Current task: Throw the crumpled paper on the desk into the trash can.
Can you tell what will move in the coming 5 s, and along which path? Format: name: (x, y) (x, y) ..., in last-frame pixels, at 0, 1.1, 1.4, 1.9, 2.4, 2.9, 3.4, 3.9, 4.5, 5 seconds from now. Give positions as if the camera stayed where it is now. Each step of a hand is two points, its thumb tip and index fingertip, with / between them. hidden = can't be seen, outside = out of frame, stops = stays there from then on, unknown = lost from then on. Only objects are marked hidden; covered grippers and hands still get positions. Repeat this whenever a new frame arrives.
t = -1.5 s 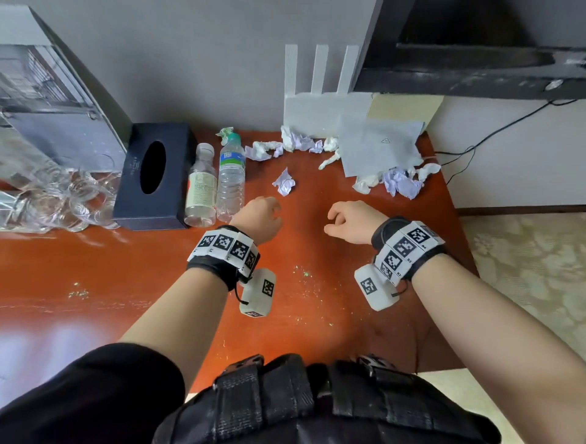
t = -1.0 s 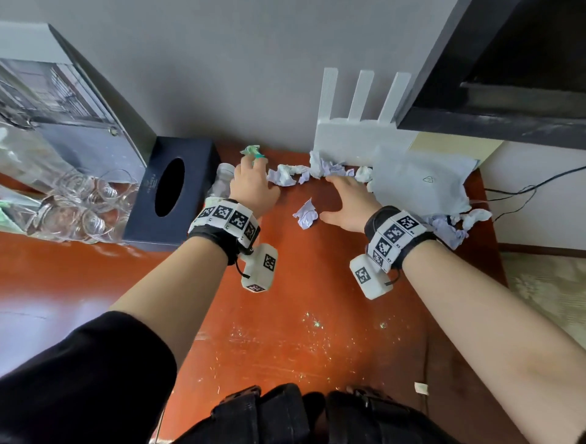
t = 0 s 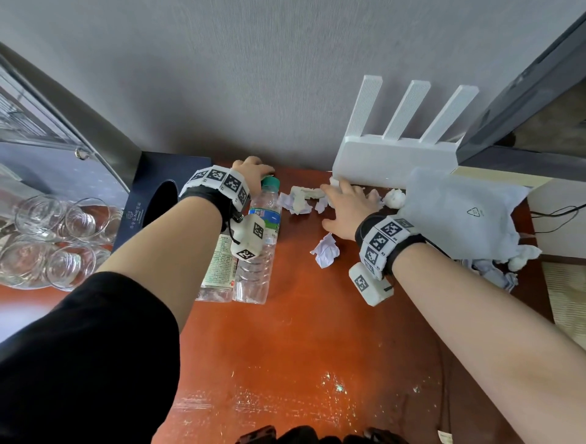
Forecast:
green and white crumpled paper: hidden (317, 195) (325, 192) (324, 202) (315, 190) (319, 205) (324, 219) (299, 339) outside outside
lilac crumpled paper wad: (325, 250) (325, 250) (321, 248) (321, 248) (334, 220) (330, 226) (371, 259) (357, 422) outside outside
left hand: (255, 186)/(272, 166) (295, 192)/(318, 185) (317, 204)/(319, 183) (296, 211)/(315, 194) (299, 199)/(303, 189) (304, 211)/(313, 198) (322, 219)/(321, 209) (298, 348)/(303, 324) outside outside
right hand: (324, 219)/(323, 184) (337, 228)/(328, 217) (329, 239)/(322, 217) (318, 256)/(316, 234) (334, 228)/(326, 199) (330, 231)/(331, 225) (366, 262)/(376, 265) (354, 378)/(369, 405) outside outside

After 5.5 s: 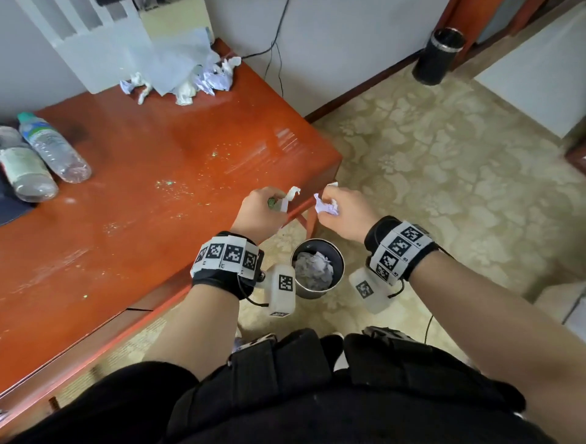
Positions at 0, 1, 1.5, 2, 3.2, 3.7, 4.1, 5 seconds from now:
green and white crumpled paper: (284, 199) (315, 254) (311, 260) (316, 265) hidden hidden hidden hidden
lilac crumpled paper wad: (326, 205) (344, 240) (332, 260) (323, 258) (323, 258) (323, 258) hidden hidden
left hand: (280, 212)/(287, 194) (314, 260)/(317, 251) (314, 266)/(312, 261) (318, 257)/(317, 259) (315, 253)/(317, 252) (292, 217)/(291, 219) (204, 197)/(204, 193) (92, 180)/(93, 175)
right hand: (321, 212)/(328, 209) (340, 258)/(342, 256) (330, 264)/(332, 263) (335, 256)/(333, 262) (334, 240)/(334, 240) (307, 217)/(307, 218) (227, 200)/(232, 197) (128, 172)/(140, 169)

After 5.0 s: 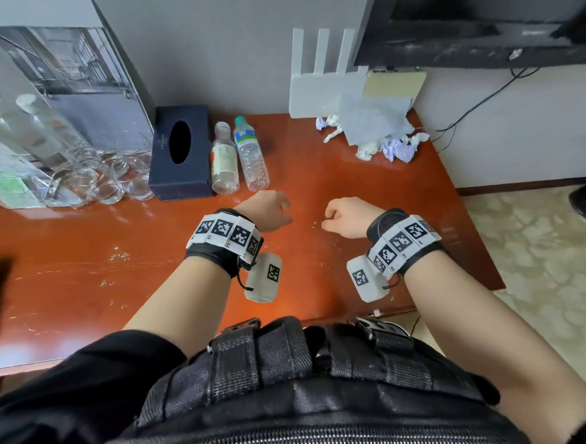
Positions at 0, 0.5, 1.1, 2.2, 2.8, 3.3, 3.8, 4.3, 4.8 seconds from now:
flat white plastic bag: (374, 120) (374, 120) (374, 120) (375, 109) (382, 94) (370, 98) (345, 132) (324, 174) (347, 213)
lilac and white crumpled paper bunch: (402, 147) (402, 147) (403, 144) (396, 147) (405, 138) (415, 126) (398, 156) (388, 201) (414, 249)
left hand: (291, 215)/(288, 206) (334, 176)/(330, 174) (367, 139)/(354, 116) (368, 125)/(379, 115) (365, 107)/(380, 97) (354, 114)/(368, 104) (324, 152)/(343, 138) (301, 190)/(325, 177) (324, 225)/(349, 216)
right hand: (321, 221)/(325, 218) (364, 178)/(365, 177) (400, 148)/(417, 131) (390, 146)/(403, 134) (408, 137)/(410, 132) (422, 127)/(422, 122) (402, 157)/(406, 148) (388, 204)/(391, 197) (414, 252)/(415, 245)

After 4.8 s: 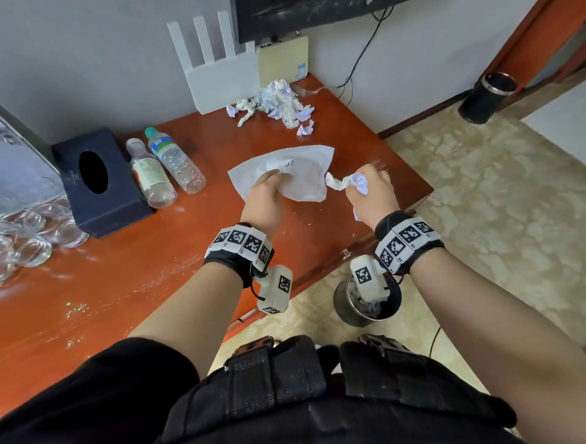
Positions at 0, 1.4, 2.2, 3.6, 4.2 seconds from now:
flat white plastic bag: (285, 173) (425, 268) (369, 285) (362, 286) (362, 286)
lilac and white crumpled paper bunch: (352, 183) (450, 285) (403, 306) (369, 293) (369, 293)
left hand: (269, 191)/(287, 175) (421, 277)/(433, 271) (364, 290)/(372, 287) (383, 290)/(366, 280) (403, 288)/(398, 287)
right hand: (352, 185)/(351, 179) (483, 283)/(486, 282) (410, 295)/(413, 294) (403, 285)/(396, 293) (416, 286)/(413, 286)

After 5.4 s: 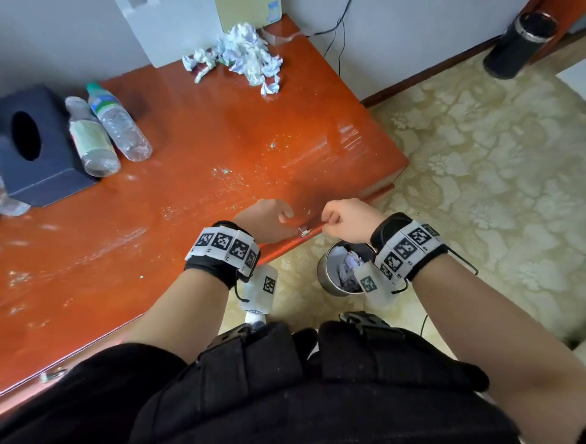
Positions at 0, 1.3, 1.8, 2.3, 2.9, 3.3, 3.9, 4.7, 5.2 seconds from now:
white crumpled tissue: (254, 73) (254, 73) (254, 73) (254, 73) (254, 73) (255, 81) (234, 53) (222, 55) (230, 98)
lilac crumpled paper scraps: (272, 67) (272, 67) (272, 67) (272, 67) (272, 67) (268, 77) (271, 61) (260, 37) (272, 84)
left hand: (298, 227)/(293, 215) (218, 165)/(220, 158) (234, 101)/(233, 101) (237, 62)/(234, 60) (258, 67)/(247, 45) (255, 75)/(249, 65) (234, 48)/(230, 40) (219, 53)/(215, 44) (220, 99)/(220, 85)
right hand: (323, 225)/(322, 220) (251, 163)/(255, 160) (270, 105)/(271, 105) (264, 71)/(262, 56) (262, 88)/(253, 42) (262, 86)/(259, 64) (263, 61)/(268, 56) (249, 40)/(254, 33) (254, 87)/(263, 82)

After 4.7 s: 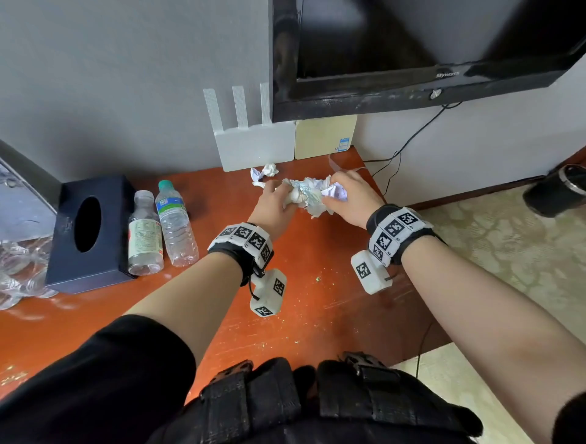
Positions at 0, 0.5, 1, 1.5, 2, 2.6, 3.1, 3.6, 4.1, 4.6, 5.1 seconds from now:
white crumpled tissue: (294, 194) (294, 246) (331, 324) (398, 380) (405, 414) (373, 405) (371, 401) (371, 401) (371, 401) hidden hidden
lilac crumpled paper scraps: (335, 191) (346, 244) (390, 333) (450, 391) (443, 431) (396, 423) (370, 400) stops
left hand: (295, 202)/(292, 189) (288, 261)/(290, 242) (327, 351)/(330, 326) (408, 413)/(404, 385) (416, 437)/(413, 416) (380, 422)/(376, 401) (388, 422)/(373, 393) (379, 420)/(372, 396) (398, 437)/(394, 410) (410, 434)/(411, 408) (333, 395)/(338, 370)
right hand: (326, 197)/(332, 192) (326, 261)/(336, 258) (370, 371)/(382, 369) outside outside (403, 443)/(407, 437) (392, 418)/(396, 411) (396, 418)/(400, 411) (414, 438)/(413, 429) outside/(421, 433) (363, 438)/(366, 411)

